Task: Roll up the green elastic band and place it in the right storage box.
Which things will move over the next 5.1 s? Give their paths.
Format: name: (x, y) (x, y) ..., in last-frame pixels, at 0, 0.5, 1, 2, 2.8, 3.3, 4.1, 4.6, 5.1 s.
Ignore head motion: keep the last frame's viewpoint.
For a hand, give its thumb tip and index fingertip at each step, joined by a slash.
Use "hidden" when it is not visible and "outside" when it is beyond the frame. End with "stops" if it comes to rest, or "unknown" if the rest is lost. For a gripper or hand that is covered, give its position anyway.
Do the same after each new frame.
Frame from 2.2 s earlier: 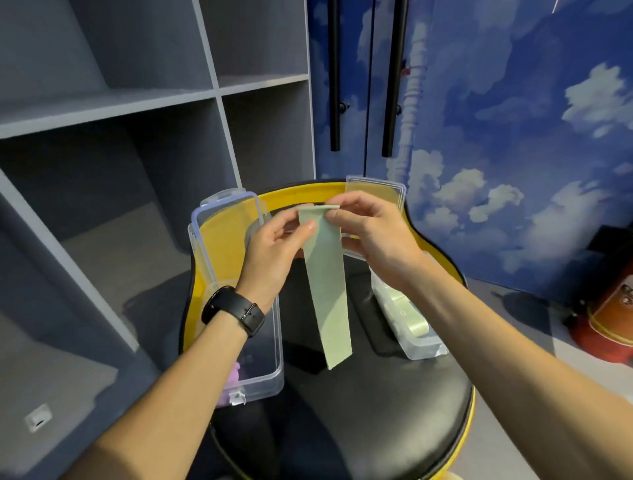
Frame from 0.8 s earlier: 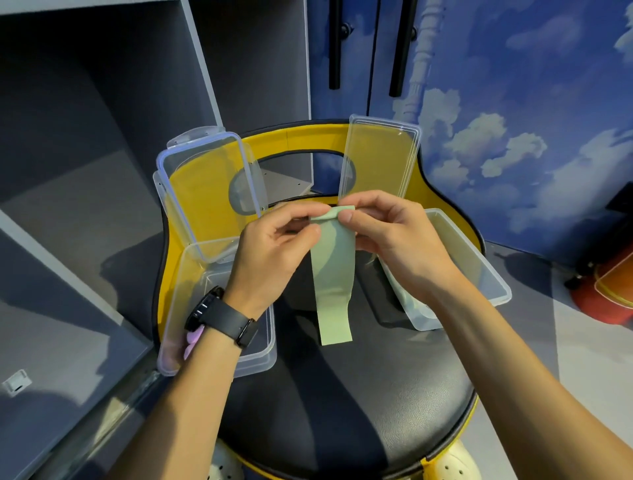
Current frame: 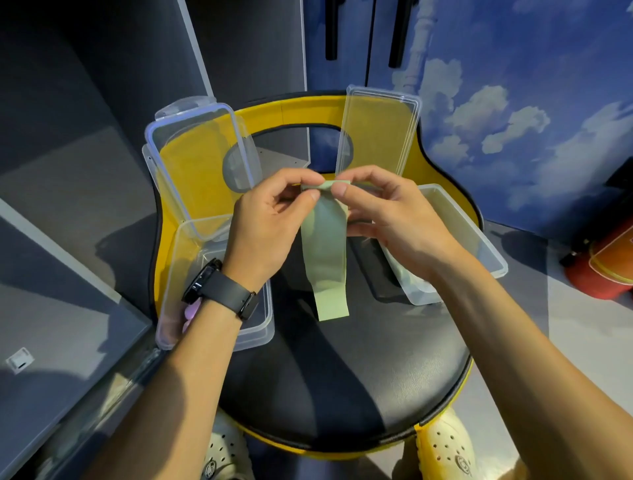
green elastic band: (324, 242) (329, 241) (327, 234) (335, 226) (333, 219) (330, 223) stops
left hand: (314, 191)/(324, 177) (314, 190)/(318, 170) (313, 201)/(317, 185) (315, 186)/(314, 165) (318, 205)/(320, 181) (313, 191)/(318, 172) (317, 200)/(320, 176) (321, 210)/(322, 180) (311, 195)/(312, 175)
right hand: (335, 189)/(332, 186) (337, 195)/(338, 181) (336, 190)/(330, 183) (340, 196)/(339, 173) (343, 192)/(341, 177) (340, 204)/(344, 168) (341, 208)/(342, 180) (346, 190)/(334, 184) (340, 210)/(330, 188)

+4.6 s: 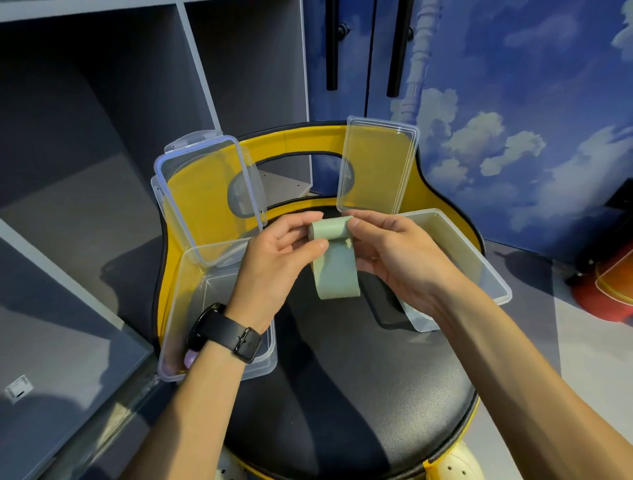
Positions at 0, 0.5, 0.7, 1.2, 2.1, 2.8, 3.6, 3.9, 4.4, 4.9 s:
green elastic band: (334, 255) (332, 256) (331, 254) (330, 254) (333, 254) (344, 256) (407, 231) (394, 242) stops
left hand: (324, 241)/(323, 212) (313, 226)/(314, 206) (315, 233)/(316, 217) (314, 250)/(319, 226) (321, 247)/(324, 227) (335, 263)/(337, 237) (367, 230)/(366, 210) (366, 228)/(365, 210) (359, 228)/(358, 209) (358, 231)/(359, 210)
right hand: (347, 221)/(336, 214) (342, 240)/(332, 218) (345, 247)/(332, 215) (338, 237)/(328, 236) (340, 254)/(333, 244) (344, 268)/(331, 246) (412, 236)/(401, 224) (405, 243)/(387, 237) (397, 246)/(387, 244) (404, 247)/(391, 237)

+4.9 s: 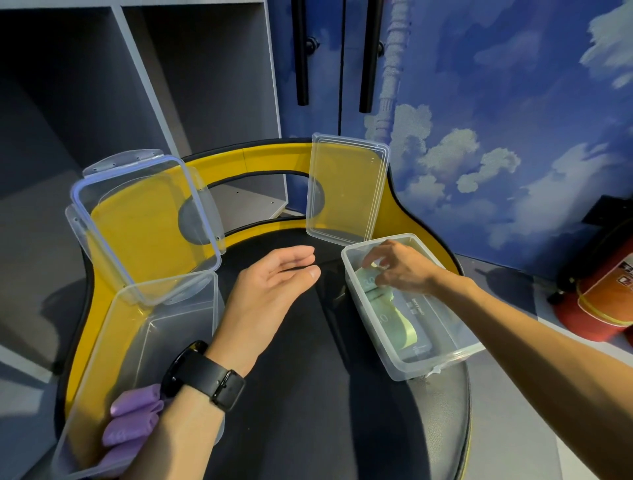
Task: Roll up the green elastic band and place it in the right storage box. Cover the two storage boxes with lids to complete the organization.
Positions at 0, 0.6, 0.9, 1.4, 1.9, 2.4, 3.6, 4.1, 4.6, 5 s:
clear storage box with pink bands: (144, 374) (144, 374) (144, 374) (144, 374) (144, 374) (144, 374) (144, 374) (144, 374) (144, 374) (152, 389)
blue-rimmed clear lid: (146, 228) (146, 228) (146, 228) (146, 228) (145, 231) (170, 231) (167, 345) (173, 344) (178, 340) (178, 340)
left hand: (315, 272)/(316, 246) (295, 268)/(304, 262) (228, 285)/(234, 279) (118, 302)/(119, 300) (86, 227)/(57, 183) (104, 202)/(101, 186) (58, 439)/(93, 390) (60, 396)/(79, 388) (72, 390)/(73, 386) (80, 402)/(61, 395)
right hand: (377, 279)/(362, 267) (373, 237)/(371, 241) (276, 265)/(270, 276) (149, 289)/(157, 303) (163, 226)/(166, 199) (179, 184)/(178, 152) (206, 385)/(181, 390) (199, 364)/(185, 354) (195, 378)/(236, 306) (187, 376)/(229, 332)

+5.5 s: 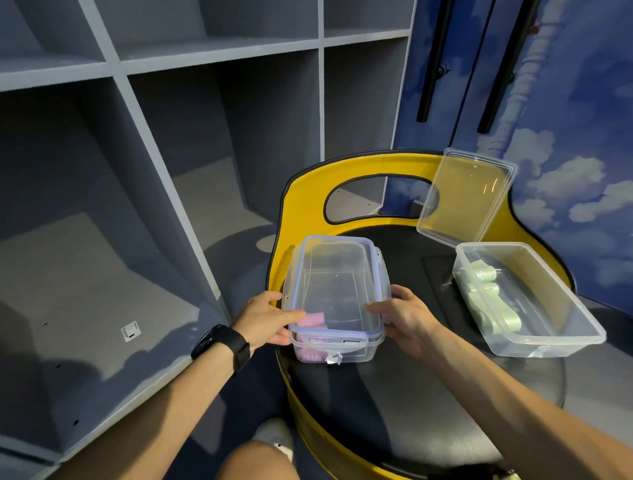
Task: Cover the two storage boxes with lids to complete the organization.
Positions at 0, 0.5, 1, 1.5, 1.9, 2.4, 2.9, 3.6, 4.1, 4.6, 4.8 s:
clear storage box with pink bands: (336, 308) (400, 314) stops
blue-rimmed clear lid: (337, 287) (409, 293) (407, 300) (409, 303) (409, 299) (406, 301) (403, 303) (403, 301) (405, 301) (402, 303) (397, 304)
left hand: (306, 313)/(282, 292) (377, 321)/(366, 307) (372, 307)/(360, 316) (375, 313)/(356, 306) (370, 303)/(360, 310) (365, 300)/(360, 299) (363, 298)/(354, 286) (365, 297)/(370, 296) (365, 296)/(368, 289) (381, 254)/(362, 236) (381, 247)/(367, 237)
right hand: (363, 310)/(379, 288) (437, 319)/(449, 297) (434, 324)/(446, 297) (445, 322)/(449, 306) (443, 313)/(452, 303) (442, 316)/(447, 311) (444, 307)/(442, 307) (430, 295)/(427, 303) (427, 299)/(426, 301) (409, 295)/(417, 255) (415, 372)/(391, 287)

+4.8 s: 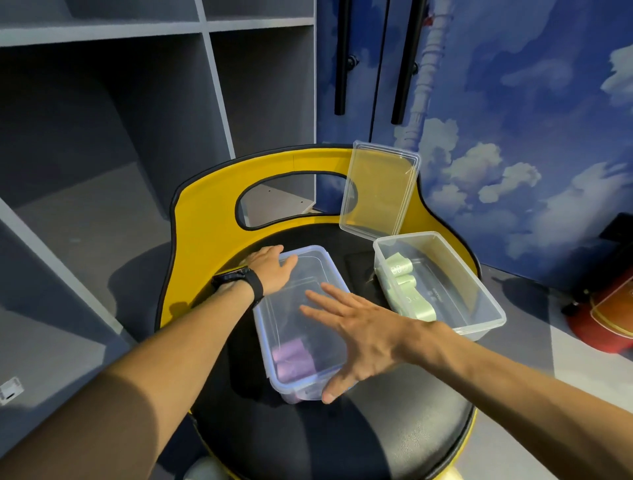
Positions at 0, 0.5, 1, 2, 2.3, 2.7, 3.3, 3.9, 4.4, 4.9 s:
green elastic band: (398, 264) (398, 264) (398, 264) (398, 264) (398, 264) (398, 264) (398, 264) (398, 264) (348, 270) (326, 278)
clear storage box with pink bands: (308, 332) (308, 332) (308, 332) (309, 329) (288, 327) (235, 328) stops
blue-rimmed clear lid: (307, 318) (305, 316) (305, 314) (307, 311) (288, 311) (235, 313) (233, 318) stops
clear storage box with green bands: (435, 286) (435, 286) (435, 286) (435, 286) (435, 286) (435, 286) (435, 286) (432, 290) (374, 296) (351, 305)
left hand: (293, 253)/(280, 243) (300, 256)/(286, 246) (300, 258)/(286, 247) (337, 290)/(320, 267) (315, 296)/(303, 267) (263, 300)/(256, 271) (323, 263)/(319, 256) (405, 277)/(395, 268) (339, 286)/(338, 277) (314, 294)/(315, 288)
right hand: (323, 396)/(297, 300) (317, 399)/(284, 307) (311, 395)/(287, 309) (356, 307)/(346, 303) (333, 312)/(327, 315) (282, 314)/(273, 314) (349, 266)/(346, 260) (482, 286)/(476, 281) (428, 294)/(418, 288) (406, 300)/(396, 293)

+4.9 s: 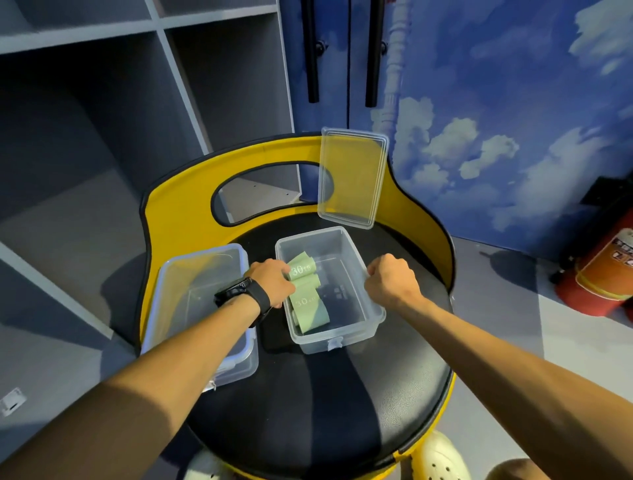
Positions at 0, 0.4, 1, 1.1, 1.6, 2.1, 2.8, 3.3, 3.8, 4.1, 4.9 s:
plain clear rectangular lid: (352, 178) (352, 178) (352, 176) (353, 176) (352, 177) (343, 176) (325, 248) (326, 274) (326, 280) stops
left hand: (289, 283)/(291, 277) (288, 247)/(279, 247) (319, 181)/(314, 186) (324, 181)/(317, 180) (319, 183)/(322, 190) (304, 186)/(309, 191) (281, 242)/(290, 250) (284, 264)/(284, 263) (286, 273)/(290, 281) (286, 270)/(289, 274) (276, 240)/(274, 236)
right hand: (378, 280)/(369, 275) (364, 250)/(373, 261) (373, 189)/(381, 197) (376, 188)/(380, 197) (382, 186)/(381, 189) (373, 185)/(376, 188) (368, 235)/(358, 244) (371, 255)/(357, 250) (372, 261)/(361, 251) (371, 261)/(359, 252) (345, 233)/(346, 238)

